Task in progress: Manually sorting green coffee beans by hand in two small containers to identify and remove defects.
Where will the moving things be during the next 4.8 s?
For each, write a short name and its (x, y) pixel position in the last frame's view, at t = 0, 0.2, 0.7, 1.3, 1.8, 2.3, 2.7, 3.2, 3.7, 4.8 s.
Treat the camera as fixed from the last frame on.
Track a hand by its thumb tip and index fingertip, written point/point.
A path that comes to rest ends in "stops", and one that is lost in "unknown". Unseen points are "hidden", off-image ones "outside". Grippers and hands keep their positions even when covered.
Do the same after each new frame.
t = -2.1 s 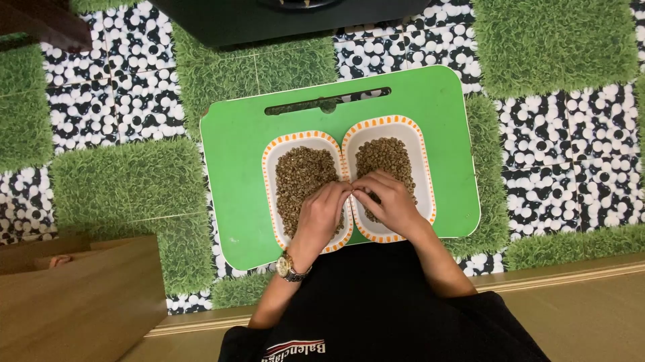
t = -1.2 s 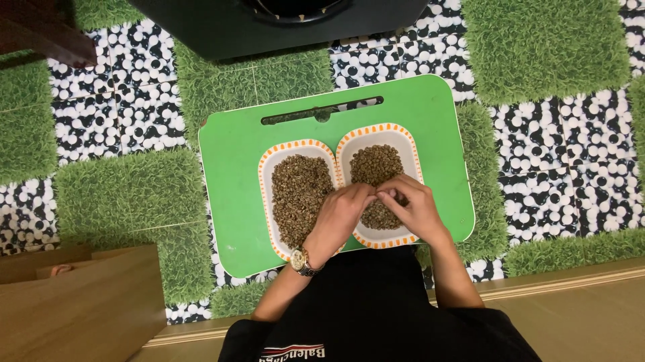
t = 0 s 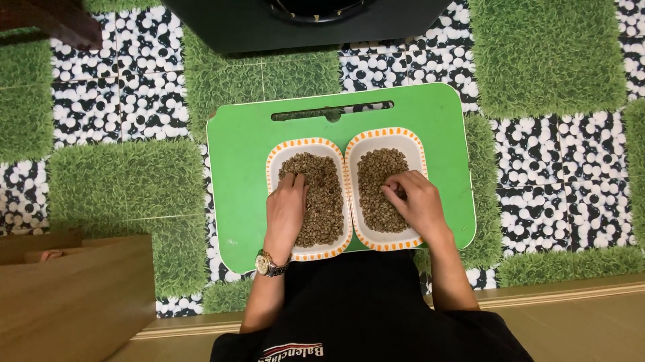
left hand: (307, 186)/(304, 185) (305, 186)/(304, 185) (322, 190)/(324, 191) (350, 207)/(345, 207) (350, 203)/(347, 205) (353, 201)/(354, 203) (352, 201)/(352, 199) (329, 187)/(325, 180) (307, 184)/(300, 178) (303, 184)/(303, 182)
right hand: (385, 189)/(389, 186) (381, 189)/(384, 187) (368, 191)/(368, 190) (353, 205)/(351, 203) (360, 200)/(359, 199) (383, 191)/(384, 187) (354, 200)/(353, 199) (369, 193)/(368, 192) (385, 190)/(387, 185) (318, 177)/(319, 173)

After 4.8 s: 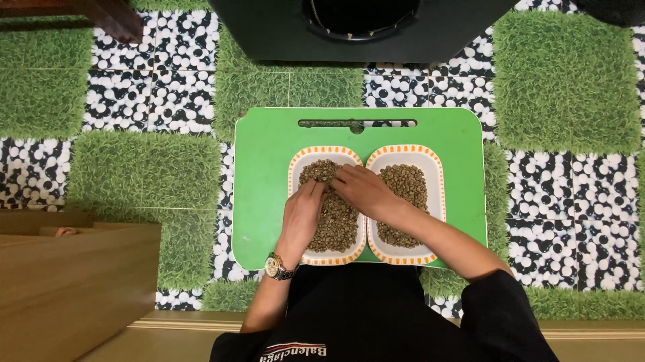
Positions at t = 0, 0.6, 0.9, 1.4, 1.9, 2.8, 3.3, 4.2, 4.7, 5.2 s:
left hand: (325, 193)/(325, 191) (326, 195)/(325, 196) (327, 198)/(325, 200) (345, 205)/(344, 206) (356, 212)/(355, 211) (369, 222)/(369, 210) (364, 225)/(371, 206) (326, 195)/(314, 188) (316, 199)/(323, 193) (325, 194)/(327, 193)
right hand: (337, 189)/(339, 185) (342, 193)/(348, 191) (378, 194)/(378, 193) (377, 212)/(380, 203) (361, 212)/(362, 206) (414, 207)/(417, 206) (361, 224)/(368, 225) (402, 206)/(403, 203) (397, 209)/(400, 202) (391, 209)/(392, 204)

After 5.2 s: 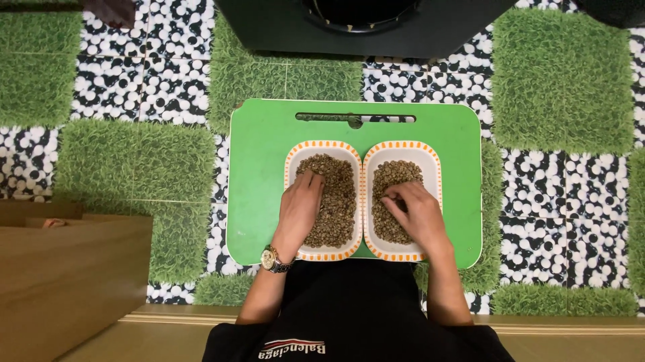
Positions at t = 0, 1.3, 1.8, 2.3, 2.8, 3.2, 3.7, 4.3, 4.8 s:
left hand: (321, 182)/(323, 181) (334, 192)/(338, 188) (370, 208)/(371, 206) (374, 207)/(377, 206) (372, 209)/(377, 201) (354, 198)/(349, 190) (325, 190)/(319, 185) (323, 186)/(322, 186) (339, 200)/(341, 200)
right hand: (387, 199)/(388, 194) (379, 201)/(379, 199) (376, 208)/(374, 206) (397, 203)/(398, 198) (369, 210)/(375, 211) (380, 206)/(380, 205) (398, 205)/(402, 201) (380, 203)/(383, 200) (364, 208)/(364, 205)

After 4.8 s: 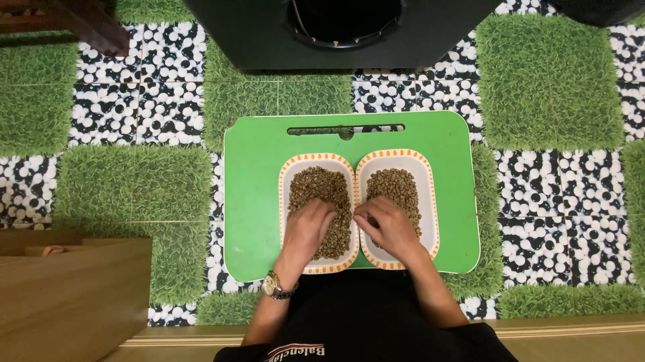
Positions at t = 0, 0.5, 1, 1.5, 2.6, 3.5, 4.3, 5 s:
left hand: (332, 211)/(335, 210) (348, 225)/(351, 222) (348, 227)/(351, 224) (350, 226)/(352, 224) (344, 215)/(338, 213) (320, 193)/(322, 192) (342, 202)/(340, 202) (357, 214)/(356, 214)
right hand: (357, 217)/(357, 214) (353, 224)/(352, 221) (354, 227)/(354, 225) (376, 219)/(373, 216) (365, 220)/(365, 218) (393, 186)/(392, 179) (363, 203)/(363, 194) (361, 214)/(364, 210)

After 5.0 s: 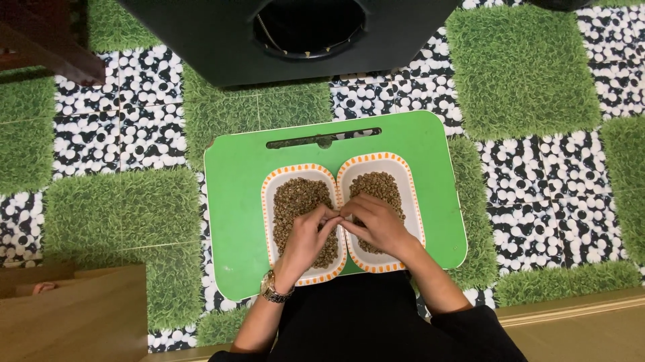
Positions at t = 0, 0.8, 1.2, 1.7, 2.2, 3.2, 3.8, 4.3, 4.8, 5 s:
green coffee bean: hidden hidden hidden hidden hidden hidden (332, 220) (367, 218) hidden hidden
left hand: (337, 221)/(336, 221) (369, 217)/(366, 201) (301, 213)/(287, 205) (296, 207)/(295, 208) (295, 209)/(301, 210) (312, 212)/(315, 208) (329, 224)/(332, 219) (348, 222)/(365, 216) (318, 205)/(311, 198) (304, 211)/(288, 205)
right hand: (342, 220)/(344, 216) (381, 211)/(384, 210) (362, 212)/(364, 210) (356, 214)/(358, 212) (353, 215)/(355, 213) (345, 217)/(347, 217) (335, 222)/(334, 220) (371, 223)/(371, 220) (377, 214)/(380, 208) (332, 208)/(334, 195)

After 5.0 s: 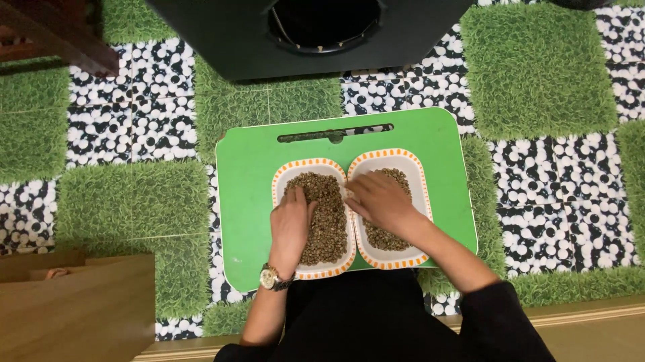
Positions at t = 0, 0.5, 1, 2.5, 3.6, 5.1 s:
left hand: (317, 202)/(301, 196) (310, 199)/(305, 193) (308, 197)/(306, 198) (308, 201)/(310, 195) (332, 202)/(333, 199) (370, 207)/(389, 198)
right hand: (346, 199)/(348, 187) (326, 193)/(325, 184) (320, 192)/(322, 190) (316, 196)/(317, 195) (372, 197)/(373, 193) (393, 205)/(396, 202)

